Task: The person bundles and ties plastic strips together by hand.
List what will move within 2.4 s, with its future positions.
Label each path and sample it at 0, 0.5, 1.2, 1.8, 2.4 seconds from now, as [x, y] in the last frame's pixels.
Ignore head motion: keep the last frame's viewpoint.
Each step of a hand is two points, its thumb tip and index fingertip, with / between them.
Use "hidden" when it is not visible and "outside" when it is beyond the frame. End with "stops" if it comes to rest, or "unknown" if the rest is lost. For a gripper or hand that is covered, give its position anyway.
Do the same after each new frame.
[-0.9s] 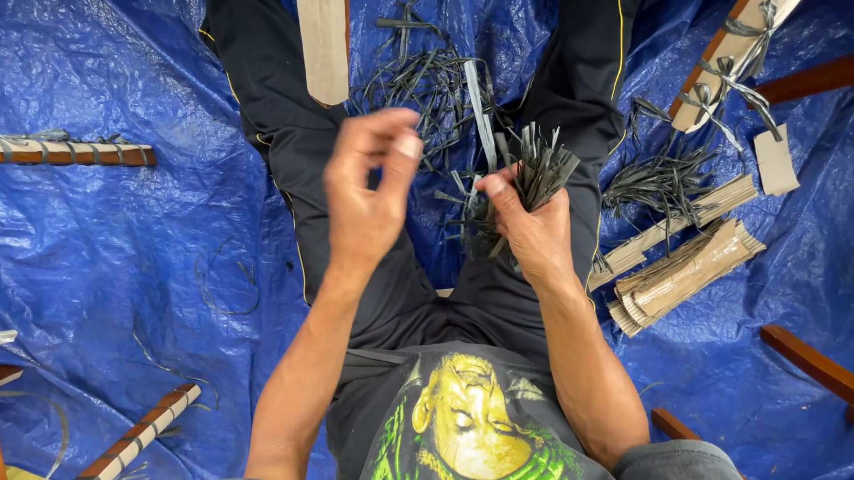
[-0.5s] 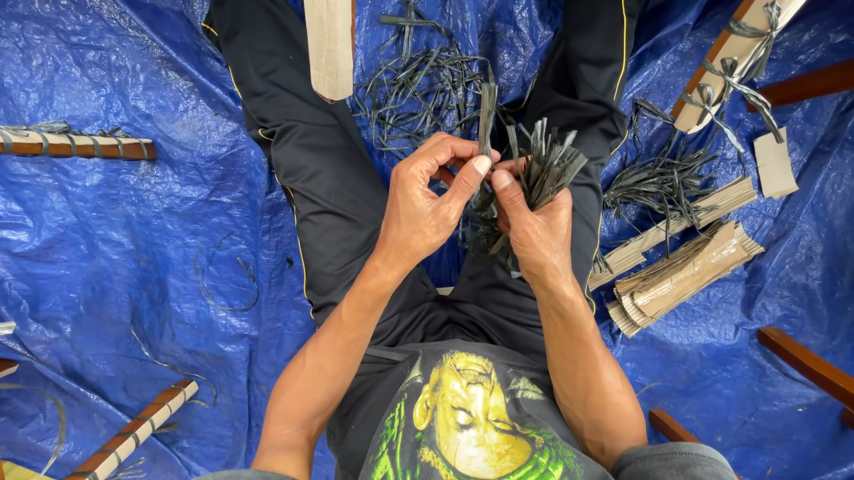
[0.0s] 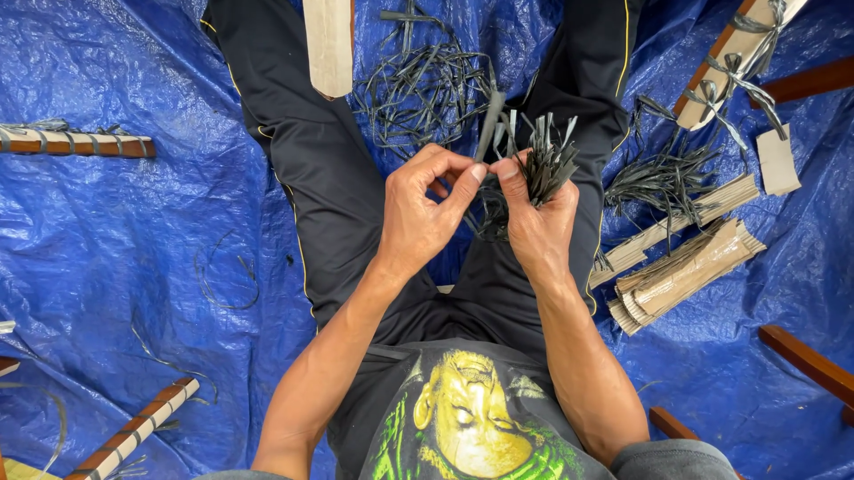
bundle of dark plastic strips: [538, 176] [538, 174] [672, 189] [536, 172] [608, 187]
left hand: [481, 171]/[476, 171] [490, 182]/[481, 150] [423, 170]/[423, 153] [470, 162]/[476, 151] [496, 185]/[492, 176]
right hand: [503, 164]/[503, 173] [502, 167]/[502, 167] [724, 163]/[678, 186] [504, 157]/[502, 148] [623, 158]/[609, 169]

